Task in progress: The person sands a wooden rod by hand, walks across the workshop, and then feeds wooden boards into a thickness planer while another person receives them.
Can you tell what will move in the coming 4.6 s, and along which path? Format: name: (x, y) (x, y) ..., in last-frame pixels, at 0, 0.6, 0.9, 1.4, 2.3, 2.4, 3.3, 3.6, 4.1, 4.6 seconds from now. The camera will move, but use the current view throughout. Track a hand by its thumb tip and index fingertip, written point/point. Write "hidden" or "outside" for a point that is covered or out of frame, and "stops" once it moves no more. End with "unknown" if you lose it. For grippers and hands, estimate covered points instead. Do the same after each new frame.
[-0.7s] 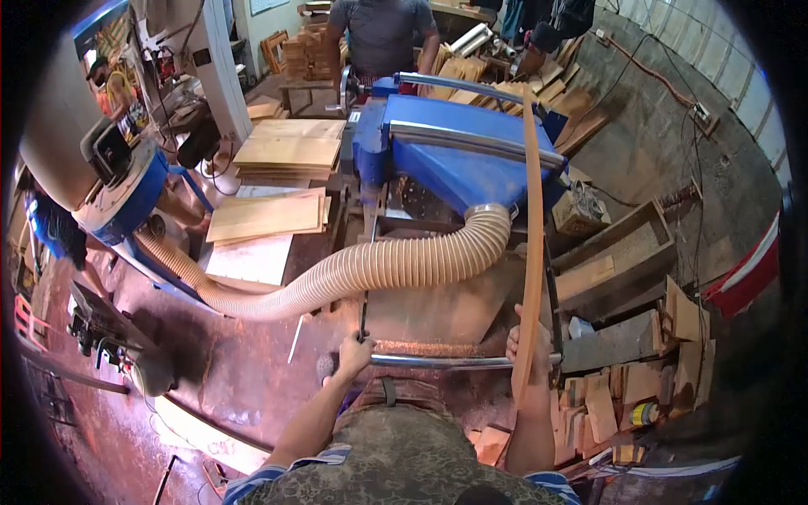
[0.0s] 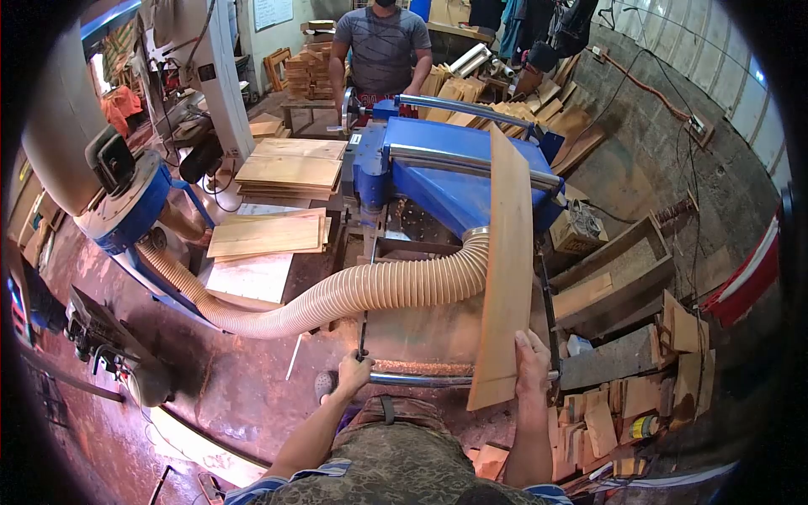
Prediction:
long light wooden board: (508, 265) (483, 257) (424, 236) (417, 250) (448, 210) (438, 195) (433, 129) (450, 111) stops
left hand: (370, 361)/(365, 355) (379, 355)/(367, 341) (415, 327)/(407, 311) (403, 318)/(394, 304) (401, 261)/(405, 255) (393, 240)/(398, 236) (382, 159)/(389, 162) (344, 209)/(348, 206) (266, 324)/(264, 326) (271, 344)/(270, 344)
right hand: (521, 334)/(517, 326) (508, 327)/(510, 326) (467, 323)/(473, 322) (462, 329)/(467, 318) (482, 278)/(474, 267) (472, 303)/(465, 296) (395, 353)/(402, 350) stops

